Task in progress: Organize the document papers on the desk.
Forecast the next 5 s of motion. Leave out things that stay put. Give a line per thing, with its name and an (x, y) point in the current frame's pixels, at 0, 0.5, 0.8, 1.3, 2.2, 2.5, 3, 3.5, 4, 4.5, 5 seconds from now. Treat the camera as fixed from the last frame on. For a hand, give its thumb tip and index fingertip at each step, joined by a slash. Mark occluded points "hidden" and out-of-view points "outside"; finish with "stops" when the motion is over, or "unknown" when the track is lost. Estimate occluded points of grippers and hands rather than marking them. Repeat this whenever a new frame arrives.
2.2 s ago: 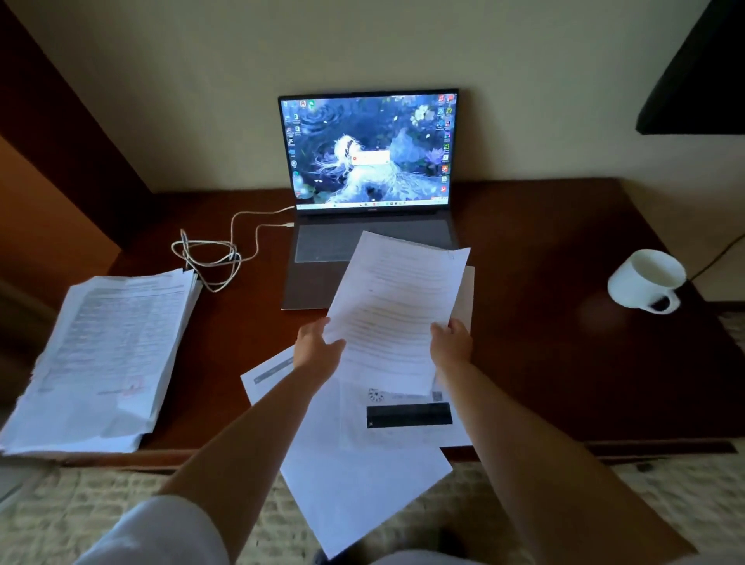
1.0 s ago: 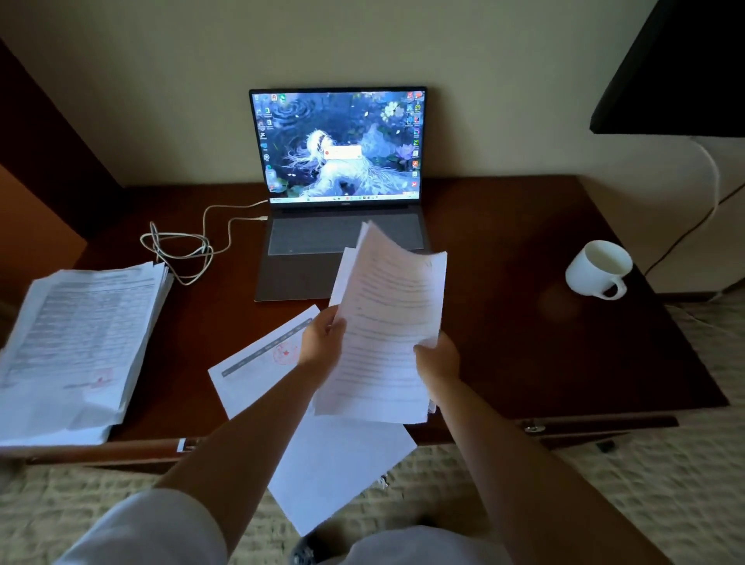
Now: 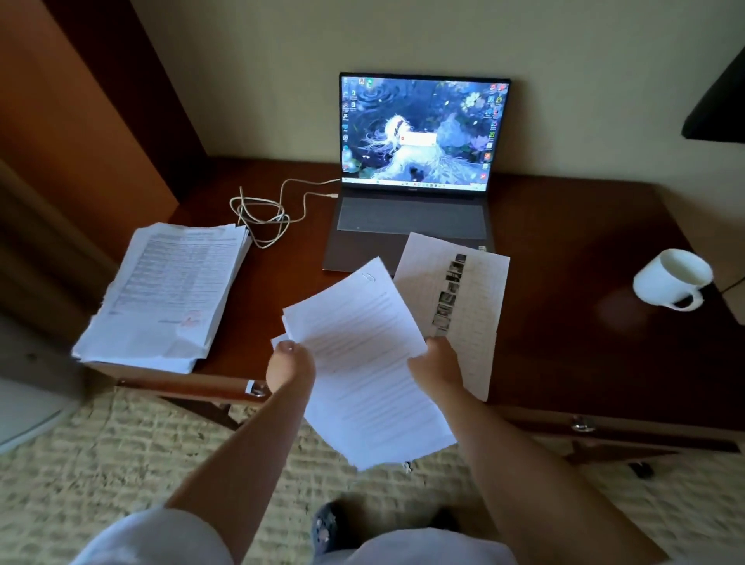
paper-clipped stack of text documents: (364, 363) (413, 319) (434, 330) (432, 298) (428, 270) (418, 278) (414, 270) (366, 284) (214, 286) (175, 297) (167, 305)
sheet with row of photos: (448, 309) (489, 291) hidden hidden hidden hidden hidden hidden hidden hidden hidden
left hand: (289, 350)/(291, 347) (334, 331)/(329, 312) (376, 327)/(365, 308) (375, 316)/(379, 302) (362, 261)/(370, 251) (355, 274)/(362, 266) (353, 287)/(361, 283) (306, 295)/(312, 291) (147, 304)/(159, 289) (131, 301)/(120, 287) (141, 305)/(128, 312)
right hand: (416, 361)/(414, 361) (459, 328)/(458, 312) (479, 339)/(488, 332) (461, 316)/(461, 298) (495, 266)/(512, 223) (482, 283)/(495, 250) (476, 297)/(477, 263) (426, 293)/(433, 266) (265, 289)/(274, 272) (204, 292)/(226, 276) (193, 294)/(221, 284)

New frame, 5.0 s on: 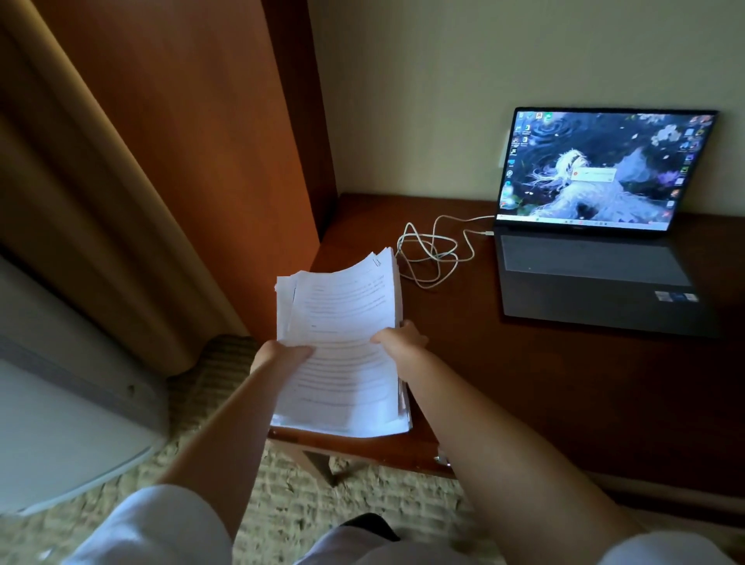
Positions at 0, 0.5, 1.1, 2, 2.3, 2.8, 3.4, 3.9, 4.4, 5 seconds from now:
paper-clipped stack of text documents: (341, 350) (377, 312) (646, 286) outside outside outside outside (740, 312) stops
left hand: (315, 348)/(297, 355) (347, 353)/(336, 335) (595, 327)/(581, 298) (722, 268)/(687, 233) (742, 247)/(682, 215) (668, 218)/(666, 209) (712, 203)/(649, 198) (674, 209)/(637, 199) (668, 211)/(642, 193) (686, 207)/(639, 194)
right hand: (376, 339)/(394, 328) (432, 325)/(422, 302) (704, 322)/(707, 292) outside outside outside outside outside outside outside

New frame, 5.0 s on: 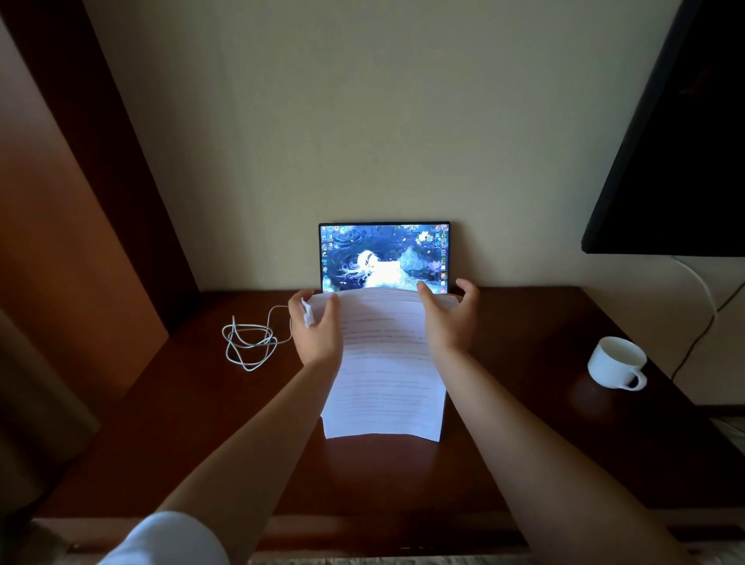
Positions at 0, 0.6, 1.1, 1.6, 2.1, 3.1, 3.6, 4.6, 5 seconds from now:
paper-clipped stack of text documents: (383, 363) (386, 363) (391, 353) (391, 367) (392, 364) (392, 367) (390, 364) (560, 396) (553, 344)
left hand: (332, 297)/(314, 290) (360, 329)/(347, 318) (361, 331)/(347, 318) (366, 357)/(346, 342) (367, 366)/(351, 354) (371, 369)/(349, 359) (370, 369)/(356, 358) (539, 423)/(530, 388) (531, 366)/(520, 347)
right hand: (422, 282)/(455, 279) (420, 331)/(425, 324) (437, 322)/(440, 306) (438, 344)/(440, 335) (441, 352)/(442, 346) (440, 372)/(443, 361) (431, 383)/(435, 362) (603, 403)/(594, 382) (595, 345)/(588, 334)

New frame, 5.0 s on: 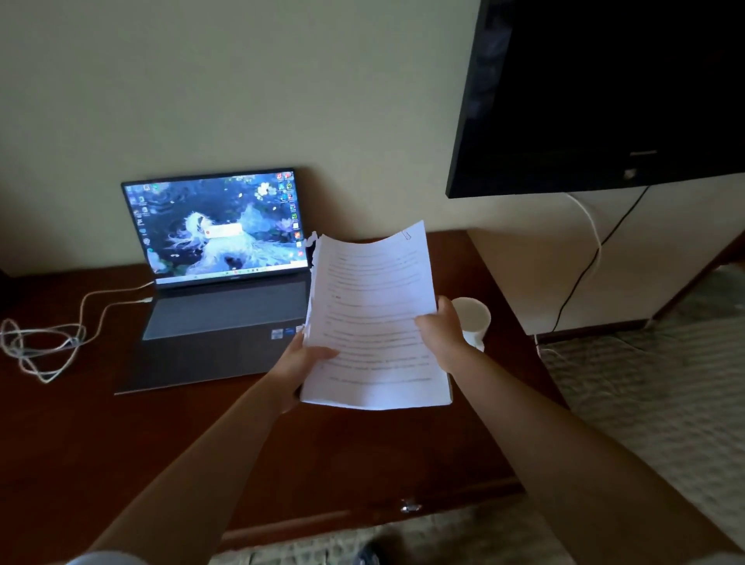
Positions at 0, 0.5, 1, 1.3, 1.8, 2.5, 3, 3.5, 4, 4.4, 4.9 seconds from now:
paper-clipped stack of text documents: (374, 324) (394, 308) (366, 335) (332, 316) (340, 295) (477, 351) (494, 389) (495, 384) (496, 380) (500, 385) (500, 384)
white mug: (470, 322) (470, 322) (459, 324) (405, 317) (390, 320) (369, 326) stops
left hand: (338, 357)/(336, 331) (356, 354)/(345, 329) (338, 392)/(325, 369) (307, 373)/(295, 350) (306, 350)/(300, 326) (448, 396)/(428, 372) (456, 455)/(450, 424) (458, 446)/(445, 429) (454, 455)/(443, 433) (455, 462)/(444, 445) (454, 451)/(460, 440)
right hand: (421, 320)/(420, 305) (439, 304)/(435, 294) (474, 340)/(467, 344) (414, 338)/(407, 341) (382, 343)/(379, 348) (528, 371)/(518, 359) (564, 425)/(543, 414) (576, 427)/(552, 405) (576, 420)/(560, 409) (577, 427)/(570, 421) (552, 414)/(552, 401)

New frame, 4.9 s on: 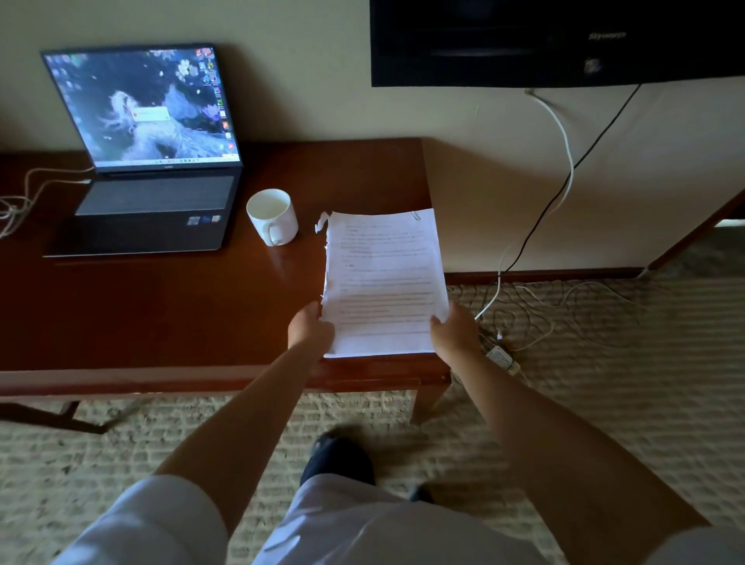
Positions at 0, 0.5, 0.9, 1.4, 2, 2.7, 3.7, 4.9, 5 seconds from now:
left hand: (318, 332)/(330, 325) (338, 279)/(346, 268) (332, 281)/(341, 273) (336, 280)/(335, 265) (327, 291)/(338, 284) (364, 367)/(353, 305) (366, 367)/(349, 301) (369, 364)/(349, 299) (366, 354)/(343, 290)
right hand: (432, 316)/(441, 306) (421, 279)/(430, 262) (430, 282)/(444, 265) (424, 289)/(428, 272) (443, 292)/(438, 274) (407, 363)/(432, 298) (407, 359)/(429, 302) (404, 338)/(430, 295) (401, 322)/(425, 285)

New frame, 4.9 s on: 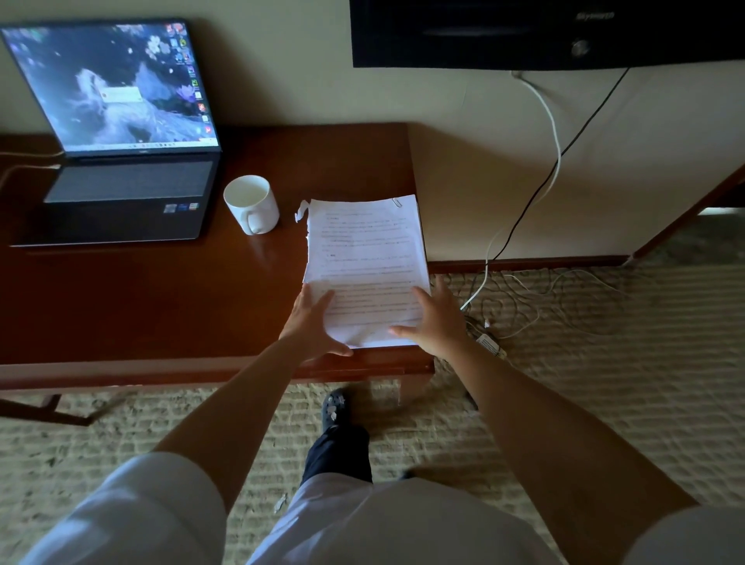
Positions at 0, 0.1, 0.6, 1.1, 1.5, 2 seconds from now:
white mug: (251, 204) (251, 204) (251, 204) (250, 197) (297, 161) (366, 131)
left hand: (351, 354)/(332, 289) (348, 344)/(326, 279) (231, 231)/(236, 222) (235, 221)/(243, 195) (286, 186)/(286, 156) (351, 149)/(360, 133)
right hand: (387, 328)/(413, 285) (383, 312)/(408, 274) (286, 231)/(299, 224) (253, 208)/(253, 217) (316, 174)/(319, 174) (380, 141)/(375, 143)

